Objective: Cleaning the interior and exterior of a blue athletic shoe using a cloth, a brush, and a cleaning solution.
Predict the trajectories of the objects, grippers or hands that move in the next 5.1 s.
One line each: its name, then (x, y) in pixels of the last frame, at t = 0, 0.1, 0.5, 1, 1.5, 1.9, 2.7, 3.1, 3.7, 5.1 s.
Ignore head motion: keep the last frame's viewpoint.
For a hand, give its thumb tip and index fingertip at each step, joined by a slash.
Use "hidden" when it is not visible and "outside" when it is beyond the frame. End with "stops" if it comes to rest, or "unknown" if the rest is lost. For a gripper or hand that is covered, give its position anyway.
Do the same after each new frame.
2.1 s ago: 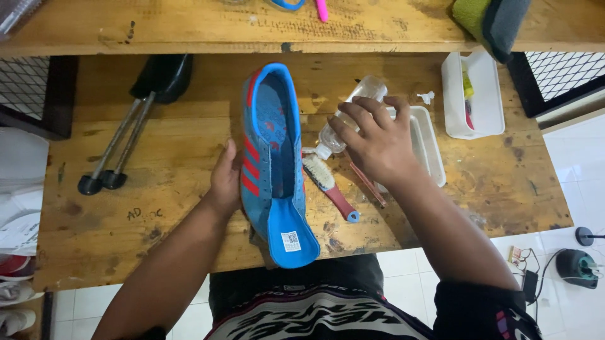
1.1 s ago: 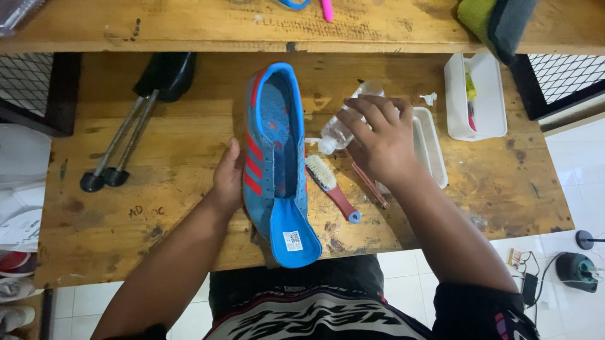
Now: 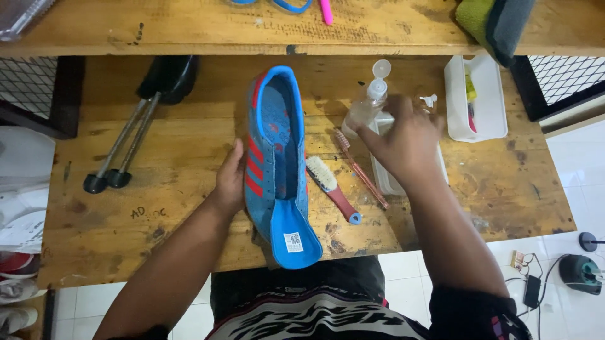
blue sneaker with red stripes: (278, 166) (278, 166) (276, 164) (281, 176) (262, 204) (264, 217) (262, 222) (266, 220) (267, 220) (273, 218)
red and blue scrub brush: (334, 190) (334, 190) (332, 190) (347, 186) (364, 184) (346, 188) (285, 196) (295, 183) (281, 199) (257, 243)
left hand: (237, 137)/(271, 126) (236, 137)/(269, 126) (241, 143)/(269, 132) (240, 158)/(266, 141) (236, 173)/(253, 167) (250, 184)/(264, 187) (256, 188)/(273, 196) (257, 187)/(272, 191) (258, 190)/(266, 198) (256, 190)/(276, 189)
right hand: (358, 129)/(388, 107) (368, 129)/(396, 126) (325, 207)/(343, 193) (340, 204)/(344, 197) (380, 192)/(374, 184) (361, 192)/(363, 177) (302, 196)/(297, 193) (318, 169)/(326, 170) (309, 172)/(299, 168) (262, 226)/(275, 233)

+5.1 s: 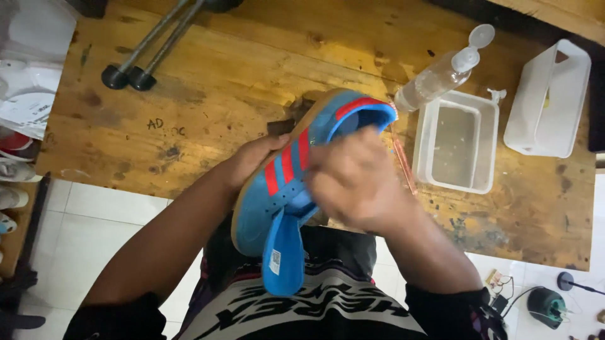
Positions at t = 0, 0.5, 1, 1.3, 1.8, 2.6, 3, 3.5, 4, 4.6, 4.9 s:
red and blue scrub brush: (308, 192) (371, 140) (340, 173) (324, 185) (323, 180) (360, 146) (358, 142) (342, 179) (328, 190) (343, 175) (347, 170)
left hand: (288, 137)/(308, 142) (291, 140)/(310, 145) (291, 142)/(299, 152) (289, 137)/(297, 150) (288, 137)/(292, 149) (289, 141)/(301, 150) (291, 140)/(301, 147) (292, 146)/(296, 160) (284, 150)/(304, 155) (287, 155)/(309, 163) (288, 154)/(309, 167)
right hand: (307, 175)/(316, 187) (404, 113)/(384, 136) (363, 164)/(347, 166) (338, 166)/(336, 185) (328, 165)/(333, 177) (385, 137)/(366, 143) (393, 130)/(366, 141) (362, 174)/(354, 164) (350, 169)/(351, 188) (380, 136)/(366, 156) (368, 150)/(366, 161)

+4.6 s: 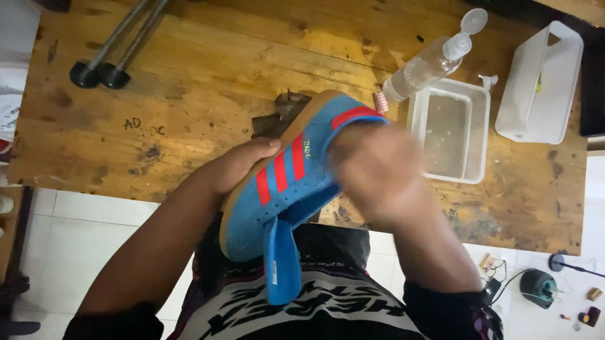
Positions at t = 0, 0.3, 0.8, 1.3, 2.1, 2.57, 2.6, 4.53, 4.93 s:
red and blue scrub brush: (330, 172) (335, 166) (360, 149) (305, 189) (351, 147) (296, 201) (297, 205) (304, 205) (360, 152)
left hand: (274, 151)/(297, 158) (274, 150)/(297, 163) (279, 145)/(285, 166) (273, 137)/(280, 151) (277, 135)/(295, 143) (269, 142)/(279, 153) (268, 143)/(274, 158) (266, 152)/(279, 161) (269, 150)/(286, 153)
right hand: (367, 131)/(354, 151) (356, 145)/(354, 156) (371, 117)/(366, 132) (313, 160)/(316, 176) (364, 125)/(362, 140) (318, 184)/(313, 183) (304, 199)/(301, 197) (297, 208)/(317, 216) (323, 173)/(338, 187)

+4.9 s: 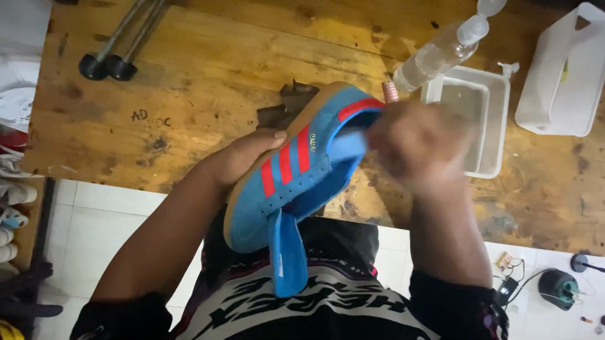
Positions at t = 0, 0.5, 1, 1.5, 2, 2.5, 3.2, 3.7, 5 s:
blue sneaker with red stripes: (297, 168) (291, 166) (288, 169) (286, 168) (290, 169) (291, 171) (296, 150) (304, 144) (292, 151)
red and blue scrub brush: (365, 142) (319, 187) (366, 138) (352, 154) (338, 161) (386, 139) (429, 127) (391, 207) (350, 238)
left hand: (274, 141)/(291, 144) (267, 142)/(284, 147) (272, 137)/(291, 146) (265, 142)/(282, 149) (270, 141)/(287, 149) (268, 140)/(282, 152) (266, 123)/(288, 132) (262, 135)/(289, 122) (259, 155)/(298, 133)
right hand: (326, 163)/(342, 178) (339, 160)/(346, 174) (386, 135)/(374, 141) (378, 147)/(359, 155) (371, 152)/(357, 161) (407, 130)/(398, 144) (441, 155)/(455, 125) (410, 234)/(404, 212) (358, 270)/(346, 235)

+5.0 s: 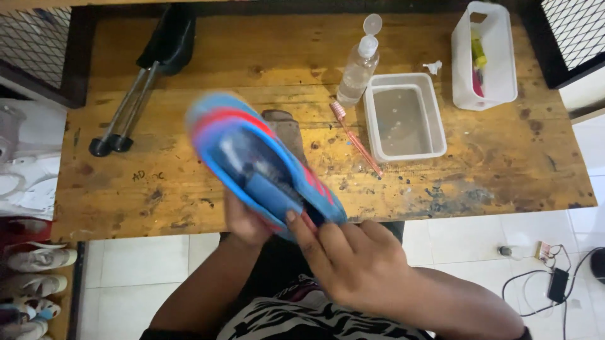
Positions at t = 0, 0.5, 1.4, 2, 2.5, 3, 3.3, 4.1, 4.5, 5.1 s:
blue sneaker with red stripes: (265, 172) (277, 197) (254, 193) (246, 193) (244, 171) (240, 172) (236, 175) (217, 171) (222, 167) (238, 182)
red and blue scrub brush: (296, 212) (315, 235) (314, 233) (315, 237) (327, 216) (306, 185) (294, 188) (248, 210) (242, 195) (249, 195)
left hand: (238, 180)/(267, 156) (246, 195)/(277, 169) (228, 209)/(263, 178) (217, 210)/(257, 175) (212, 191)/(251, 153) (212, 190)/(249, 144) (211, 204)/(251, 153) (195, 188)/(230, 152) (187, 183)/(257, 154) (208, 192)/(259, 161)
right hand: (309, 236)/(292, 209) (321, 261)/(305, 236) (326, 248)/(312, 233) (326, 252)/(313, 237) (332, 236)/(317, 221) (314, 197)/(307, 191) (303, 195)/(295, 191) (248, 217)/(240, 208) (250, 215)/(235, 196) (267, 220)/(247, 190)

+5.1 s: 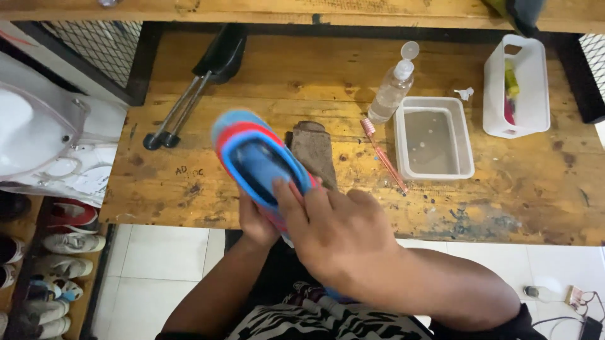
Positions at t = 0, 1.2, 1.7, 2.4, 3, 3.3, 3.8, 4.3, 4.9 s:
blue sneaker with red stripes: (269, 179) (279, 176) (285, 178) (283, 183) (271, 183) (273, 190) (284, 195) (292, 200) (290, 194)
red and blue scrub brush: (285, 186) (294, 177) (302, 199) (302, 175) (288, 179) (288, 184) (301, 215) (290, 186) (283, 213)
left hand: (242, 185)/(290, 163) (262, 179)/(317, 181) (265, 176)/(309, 175) (251, 174)/(283, 160) (244, 179)/(299, 176) (249, 185)/(291, 176) (251, 180)/(288, 172) (259, 174)/(286, 174) (250, 169)/(276, 175)
right hand: (298, 210)/(283, 181) (307, 205)/(293, 176) (316, 227)/(299, 188) (321, 212)/(302, 177) (310, 214)/(286, 184) (315, 218)/(292, 191) (315, 226)/(330, 235) (302, 156)/(309, 176) (279, 204)/(299, 218)

